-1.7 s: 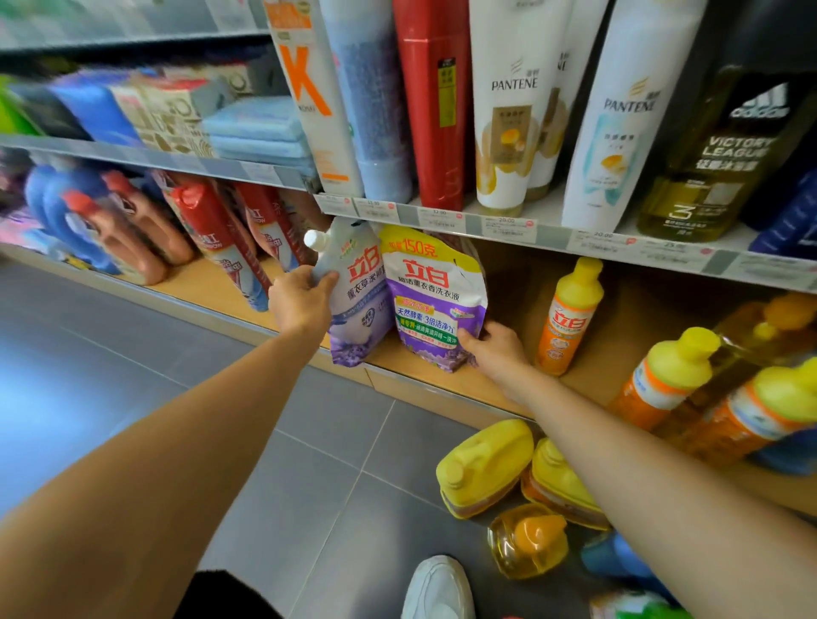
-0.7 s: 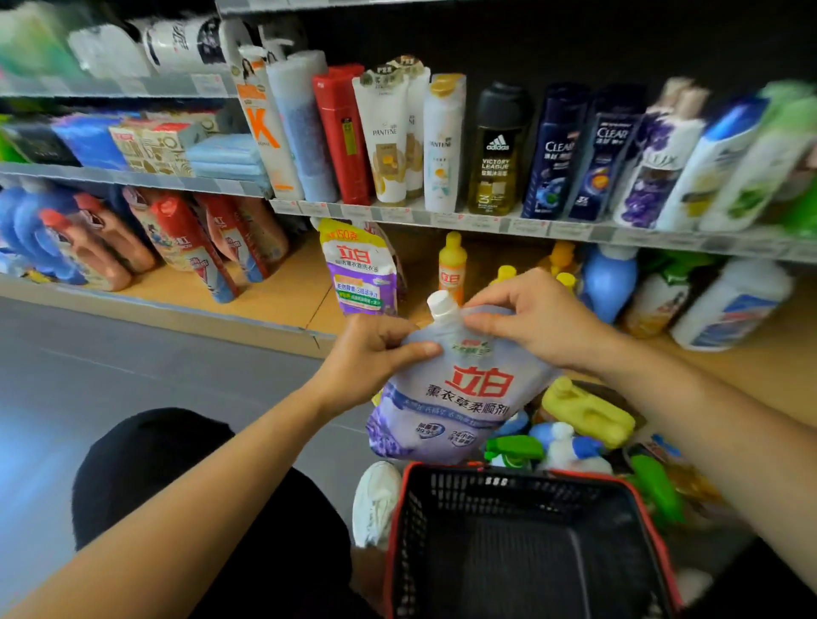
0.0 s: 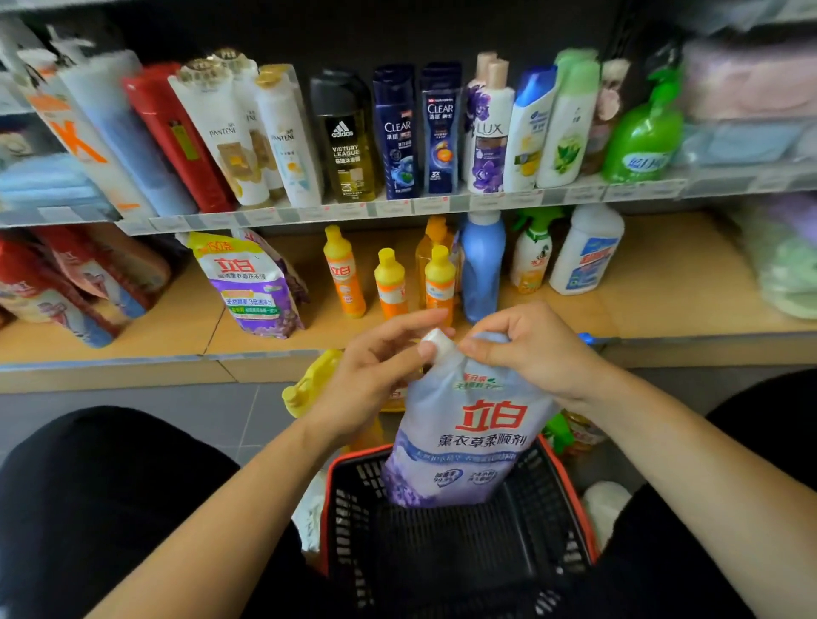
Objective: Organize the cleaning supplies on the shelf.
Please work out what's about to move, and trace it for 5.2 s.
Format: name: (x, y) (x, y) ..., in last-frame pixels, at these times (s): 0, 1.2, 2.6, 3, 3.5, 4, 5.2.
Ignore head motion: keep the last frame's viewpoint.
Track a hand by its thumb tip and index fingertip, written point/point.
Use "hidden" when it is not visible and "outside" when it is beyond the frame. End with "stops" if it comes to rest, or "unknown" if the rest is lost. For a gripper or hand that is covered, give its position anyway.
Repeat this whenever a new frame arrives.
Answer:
lavender fabric softener pouch: (470, 428) (457, 422) (461, 422) (461, 421) (461, 422) (461, 423) (466, 393)
left hand: (434, 348)/(446, 315) (425, 338)/(422, 336) (386, 314)/(425, 309) (390, 350)/(410, 314) (426, 341)/(420, 343) (418, 350)/(427, 345) (388, 386)/(383, 402)
right hand: (458, 343)/(458, 354) (448, 344)/(452, 359) (444, 347)/(446, 359) (445, 346)/(446, 357) (441, 350)/(441, 360) (439, 352)/(440, 362) (553, 338)/(543, 306)

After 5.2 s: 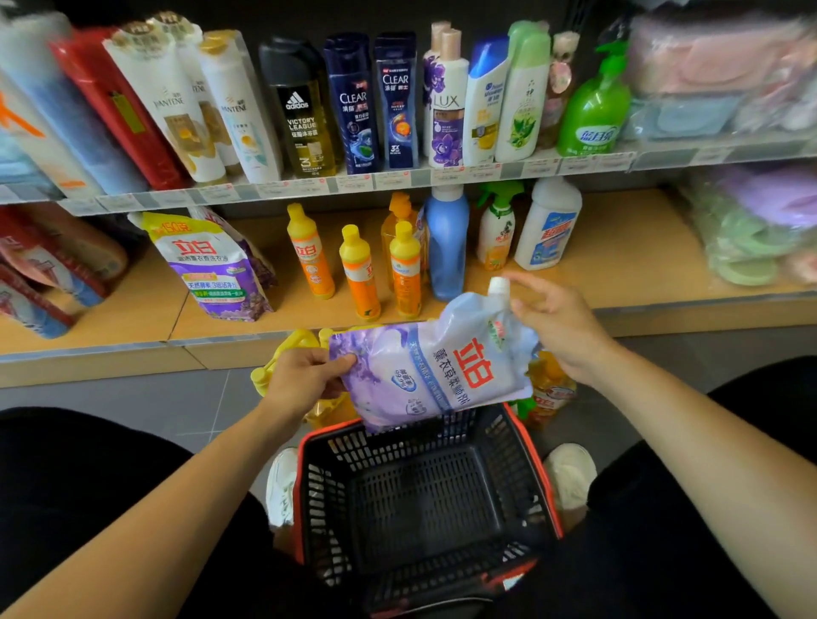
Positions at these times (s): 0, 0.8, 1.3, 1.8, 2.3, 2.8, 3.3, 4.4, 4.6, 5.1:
lavender fabric softener pouch: (434, 366) (427, 524) (428, 478) stops
slim orange dish soap bottle with yellow cap: (309, 251) (309, 251) (309, 251) (309, 251) (309, 251) (305, 245) (266, 237) (258, 227) stops
slim orange dish soap bottle with yellow cap: (359, 272) (359, 272) (359, 272) (359, 272) (350, 264) (336, 262) (295, 253) (246, 237) (240, 232) (224, 218)
slim orange dish soap bottle with yellow cap: (406, 269) (406, 269) (406, 269) (406, 269) (406, 269) (406, 269) (406, 269) (406, 269) (403, 262) (372, 256)
left hand: (353, 359)/(348, 375) (341, 511)/(342, 521) (352, 435)/(351, 439) (281, 341)/(278, 337) (297, 311)/(292, 307) (326, 280)/(309, 268) (289, 264)/(272, 252) (285, 285)/(270, 270) (276, 281)/(260, 270) (278, 296)/(267, 291)
right hand: (510, 305)/(500, 275) (475, 480)/(477, 480) (406, 434)/(412, 427) (349, 334)/(348, 313) (346, 300)/(369, 283) (350, 310)/(360, 283) (321, 306)/(328, 280) (361, 313)/(366, 307) (395, 299)/(408, 299) (375, 295)/(389, 277)

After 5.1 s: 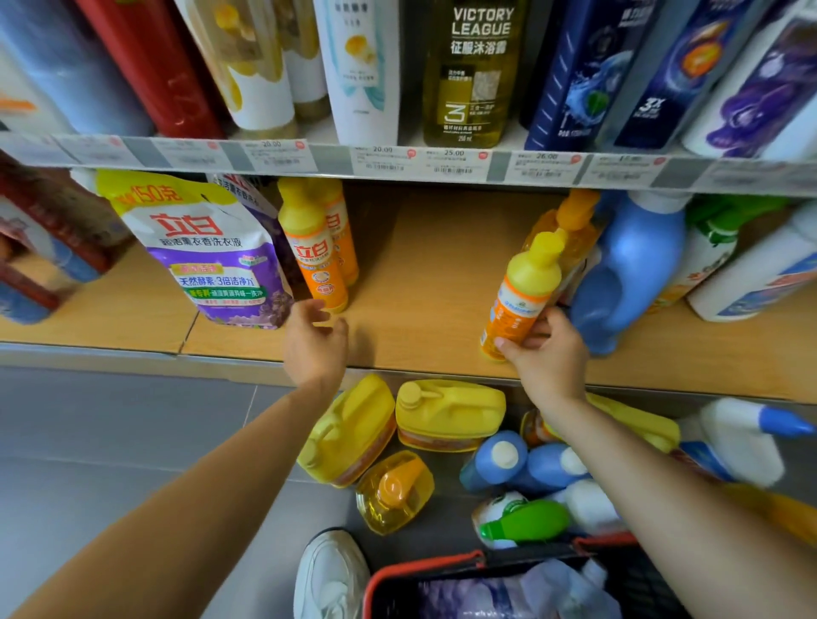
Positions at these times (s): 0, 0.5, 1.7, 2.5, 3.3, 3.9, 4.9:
slim orange dish soap bottle with yellow cap: (522, 296) (419, 291) (292, 277) (276, 266) stops
yellow dish soap jug: (449, 413) (449, 413) (442, 415) (433, 319) (443, 280) (393, 194) (393, 194)
yellow dish soap jug: (349, 431) (349, 431) (349, 431) (349, 440) (327, 347) (418, 316) (394, 229)
left hand: (340, 315)/(325, 306) (412, 341)/(399, 302) (331, 316)/(292, 296) (352, 421)/(350, 406) (326, 287)/(331, 279) (417, 304)/(428, 242) (399, 317)/(403, 260)
right hand: (493, 342)/(519, 316) (423, 347)/(434, 306) (446, 408)/(453, 396) (427, 271)/(437, 271) (465, 308)/(489, 261) (445, 342)/(494, 258) (519, 373)/(508, 341)

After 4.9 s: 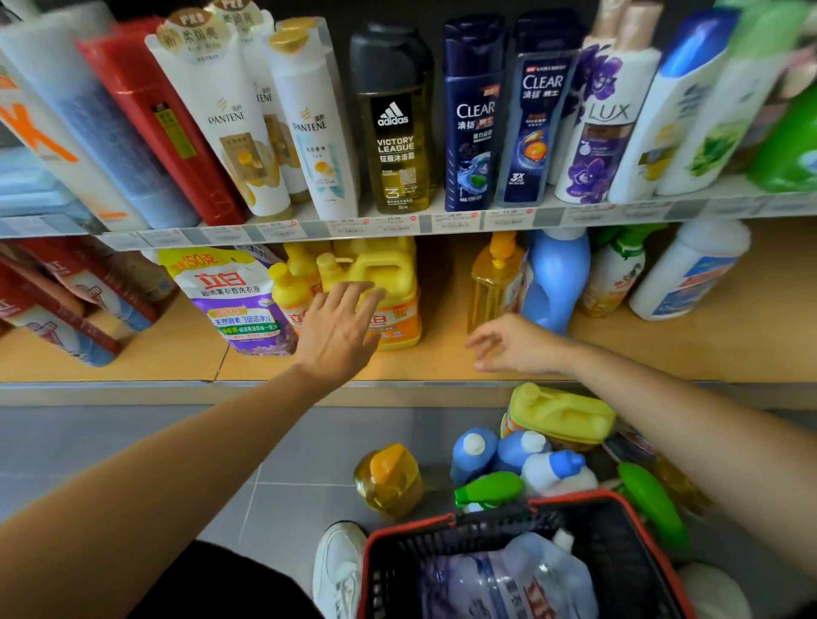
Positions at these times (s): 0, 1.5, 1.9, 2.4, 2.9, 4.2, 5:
yellow dish soap jug: (559, 416) (378, 339) (352, 322) (360, 311) stops
amber pump bottle with orange top: (389, 480) (328, 433) (293, 421) (342, 397) (502, 368) (549, 333) (477, 321)
amber pump bottle with orange top: (495, 281) (495, 281) (495, 281) (495, 281) (495, 281) (486, 286) (479, 251)
left hand: (376, 335)/(375, 291) (316, 422)/(320, 397) (288, 405)/(285, 385) (347, 359)/(345, 354) (490, 317)/(507, 314) (470, 286)/(455, 252) (470, 324)/(446, 284)
right hand: (473, 371)/(465, 348) (372, 324)/(388, 298) (345, 302)/(364, 286) (403, 383)/(401, 329) (478, 391)/(507, 334) (548, 336)/(553, 289) (488, 332)/(508, 266)

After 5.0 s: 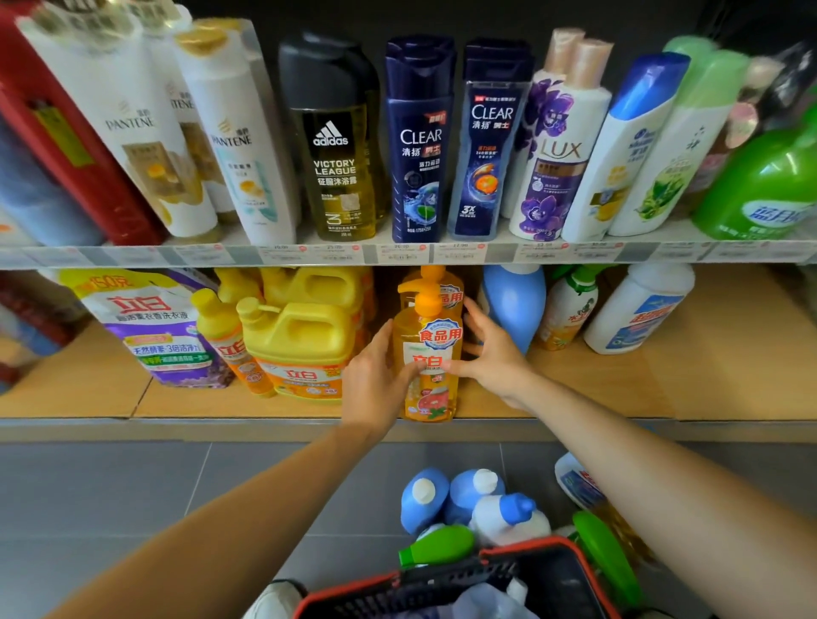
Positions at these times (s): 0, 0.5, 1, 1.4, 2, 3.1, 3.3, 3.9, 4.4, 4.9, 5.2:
amber pump bottle with orange top: (428, 357) (417, 347) (415, 337) (404, 324) (399, 311) stops
large blue laundry detergent jug: (514, 303) (514, 303) (514, 303) (514, 303) (514, 303) (478, 307) (480, 309) (480, 301) stops
small blue bottle with white cap: (424, 500) (424, 500) (424, 500) (424, 500) (424, 500) (425, 496) (421, 496) (409, 483) (409, 483) (408, 426) (447, 368)
small blue bottle with white cap: (475, 490) (475, 490) (475, 490) (475, 490) (475, 490) (475, 490) (475, 490) (469, 490) (463, 478) (495, 404) (529, 370)
left hand: (420, 360)/(396, 316) (396, 362)/(388, 317) (392, 348)/(396, 313) (363, 344)/(356, 308) (352, 352)/(344, 301) (431, 514)/(422, 480) (421, 491)/(410, 474) (398, 464)/(393, 449) (398, 467)/(400, 448) (407, 398)/(417, 379) (445, 344)/(455, 320)
right hand: (440, 369)/(462, 298) (419, 365)/(436, 313) (423, 356)/(442, 300) (402, 344)/(426, 309) (435, 344)/(445, 345) (510, 321)/(519, 318) (496, 338)/(508, 324) (471, 478)/(471, 466) (471, 459)/(459, 443) (516, 377)/(501, 364) (540, 332)/(547, 333)

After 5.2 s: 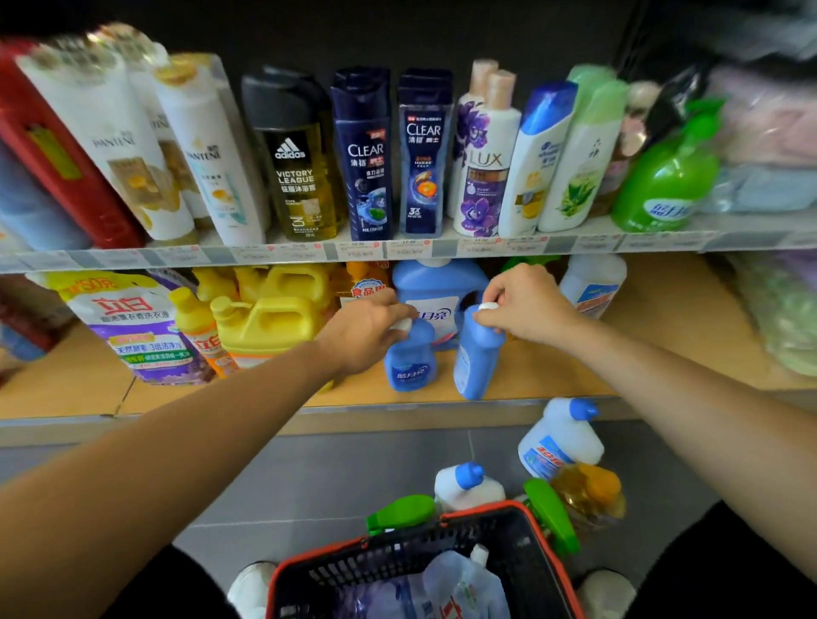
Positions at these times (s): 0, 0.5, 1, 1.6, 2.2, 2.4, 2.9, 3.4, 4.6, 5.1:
amber pump bottle with orange top: (588, 494) (588, 494) (588, 494) (588, 494) (588, 494) (588, 500) (597, 491) (595, 415) (352, 354) (332, 332)
white cleaner bottle with blue nozzle: (467, 488) (467, 488) (467, 488) (460, 474) (445, 446) stops
white spray bottle with green trigger: (401, 514) (401, 514) (401, 514) (401, 514) (401, 514) (401, 514) (406, 496) (389, 457) (264, 438) (373, 423)
left hand: (403, 330)/(412, 309) (420, 336)/(427, 302) (467, 432)/(465, 406) (455, 452)/(460, 433) (447, 423)/(447, 403) (439, 433)/(435, 408) (409, 498)/(396, 481) (397, 435)/(387, 425) (277, 392)/(268, 388) (376, 367)/(370, 362)
right hand: (484, 317)/(491, 318) (486, 339)/(479, 324) (498, 344)/(503, 319) (581, 403)/(578, 392) (571, 425)/(606, 438) (585, 504)/(581, 468) (600, 478)/(611, 455) (601, 361)/(652, 357) (362, 339)/(360, 305) (384, 379)/(377, 342)

